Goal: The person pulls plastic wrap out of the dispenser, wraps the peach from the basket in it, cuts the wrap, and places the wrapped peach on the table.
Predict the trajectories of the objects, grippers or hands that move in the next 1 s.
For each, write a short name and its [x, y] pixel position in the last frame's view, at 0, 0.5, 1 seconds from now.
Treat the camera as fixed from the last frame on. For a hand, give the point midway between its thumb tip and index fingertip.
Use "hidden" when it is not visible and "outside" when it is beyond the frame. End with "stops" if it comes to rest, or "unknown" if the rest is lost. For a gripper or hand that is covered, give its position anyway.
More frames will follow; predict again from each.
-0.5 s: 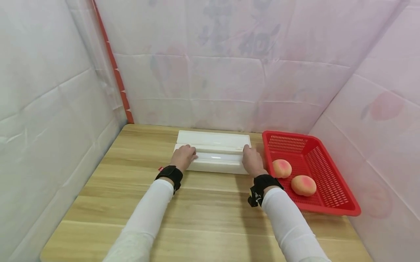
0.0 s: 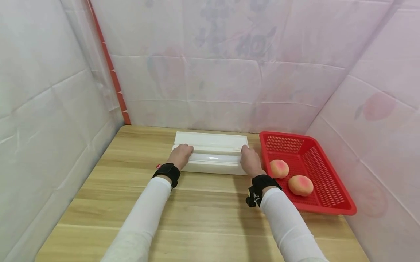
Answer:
left hand: [195, 154] [196, 150] [194, 143]
right hand: [251, 154] [251, 152] [254, 144]

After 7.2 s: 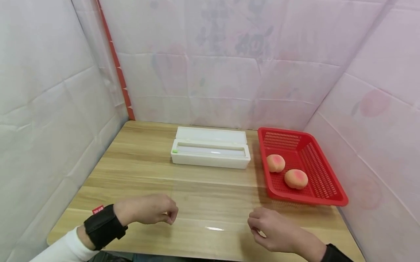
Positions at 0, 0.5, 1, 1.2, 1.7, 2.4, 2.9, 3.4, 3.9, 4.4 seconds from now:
left hand: [176, 227] [180, 234] [182, 234] stops
right hand: [262, 237] [256, 240] [248, 238] [248, 238] [250, 241] [258, 247] [269, 214] [292, 167] [299, 167] [303, 175]

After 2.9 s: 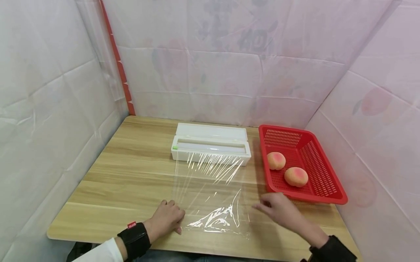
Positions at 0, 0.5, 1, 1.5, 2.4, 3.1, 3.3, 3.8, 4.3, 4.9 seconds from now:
yellow-pink peach: [296, 177] [296, 177] [296, 177] [294, 176] [294, 177] [294, 164] [289, 160] [273, 161] [254, 168] [228, 186]
right hand: [268, 211] [292, 166] [299, 165] [303, 174] [304, 174] [309, 161] [304, 159] [287, 158] [269, 163] [236, 180]

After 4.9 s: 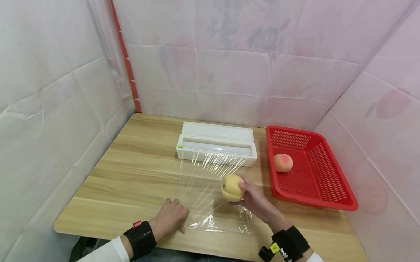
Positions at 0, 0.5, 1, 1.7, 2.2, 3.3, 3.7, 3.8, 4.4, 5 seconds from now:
yellow-pink peach: [233, 188] [220, 191] [217, 194] [216, 202] stops
left hand: [186, 232] [187, 231] [187, 231] [187, 230] [187, 231] [185, 222] [182, 222] [182, 223] [180, 222] [181, 209]
right hand: [242, 182] [225, 189] [217, 195] [218, 204] [226, 206] [240, 228] [242, 228] [242, 227] [240, 225] [239, 219]

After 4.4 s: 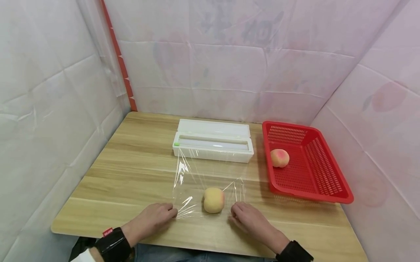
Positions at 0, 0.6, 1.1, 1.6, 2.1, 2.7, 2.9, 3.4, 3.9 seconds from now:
clear plastic wrap sheet: [211, 186] [211, 183] [212, 183] [212, 182] [212, 180] [211, 177] [212, 176] [213, 173] [212, 172]
yellow-pink peach: [213, 200] [213, 200] [213, 200] [215, 199] [215, 196] [214, 192] [213, 191] [214, 185] [214, 185]
left hand: [178, 220] [179, 207] [200, 198] [228, 205] [228, 200] [229, 192] [226, 192] [226, 184] [222, 179]
right hand: [238, 221] [237, 215] [238, 214] [237, 215] [239, 209] [231, 204] [220, 214] [219, 206] [217, 201]

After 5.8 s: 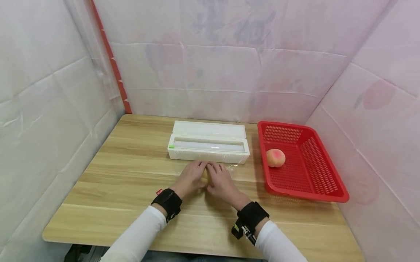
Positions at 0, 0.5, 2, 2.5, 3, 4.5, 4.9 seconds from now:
left hand: [214, 175] [215, 171] [212, 169] [211, 169] [199, 160] [178, 149] [179, 150]
right hand: [213, 176] [214, 172] [213, 170] [214, 171] [209, 165] [181, 155] [182, 154]

